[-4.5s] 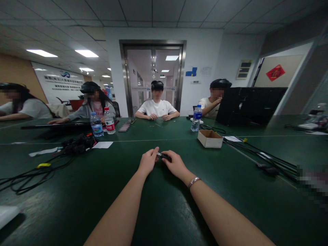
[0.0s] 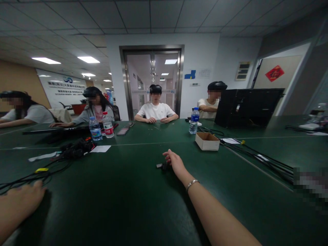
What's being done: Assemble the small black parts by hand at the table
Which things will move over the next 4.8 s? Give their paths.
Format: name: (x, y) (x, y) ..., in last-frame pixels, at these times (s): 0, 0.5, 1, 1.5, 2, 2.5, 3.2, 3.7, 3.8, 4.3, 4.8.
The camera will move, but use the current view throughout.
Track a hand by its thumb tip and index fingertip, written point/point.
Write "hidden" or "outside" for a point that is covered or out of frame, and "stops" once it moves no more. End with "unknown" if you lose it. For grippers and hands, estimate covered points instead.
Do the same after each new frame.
right hand: (169, 150)/(163, 156) (171, 170)/(163, 164) (166, 167)/(163, 162) (165, 165)/(162, 159) (164, 165)/(162, 160) stops

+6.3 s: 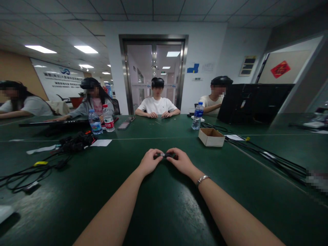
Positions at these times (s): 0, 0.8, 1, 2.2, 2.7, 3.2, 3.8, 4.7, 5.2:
left hand: (162, 156)/(163, 155) (163, 157)/(162, 153) (163, 155)/(162, 155) (163, 155)/(162, 156) (161, 150)/(160, 160) (162, 153)/(162, 157) (161, 157)/(163, 154) (162, 156)/(164, 154) (163, 152)/(160, 163)

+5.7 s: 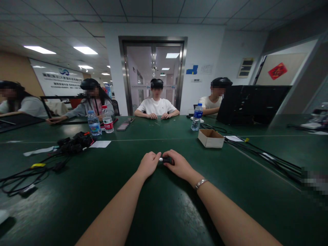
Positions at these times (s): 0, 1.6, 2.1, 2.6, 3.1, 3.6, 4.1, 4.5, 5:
short black plug with metal tip: (59, 166) (57, 168) (54, 172) (70, 171) (87, 170) (156, 156) (161, 153) (161, 151) (161, 154)
long black plug with metal tip: (166, 161) hidden (265, 170) (265, 168) (266, 169) (269, 171) stops
left hand: (161, 152)/(159, 163) (58, 167)/(51, 166) (57, 171)/(46, 171) unknown
right hand: (166, 164)/(163, 158) (258, 165)/(256, 167) (263, 166)/(264, 166) (259, 165)/(260, 162) (240, 161)/(240, 150) (153, 154)/(153, 152) (160, 152)/(163, 149) (161, 151)/(161, 149) (157, 156)/(158, 153)

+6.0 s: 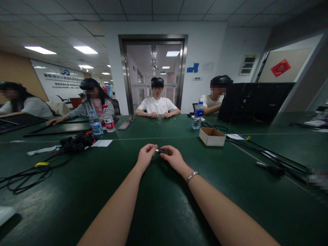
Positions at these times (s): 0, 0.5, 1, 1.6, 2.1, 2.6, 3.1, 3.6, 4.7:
left hand: (157, 146)/(157, 149) (159, 148)/(158, 148) (160, 146)/(157, 154) (160, 146)/(157, 151) (160, 149)/(158, 148) (160, 151)/(158, 149) stops
right hand: (161, 155)/(160, 149) (163, 149)/(164, 147) stops

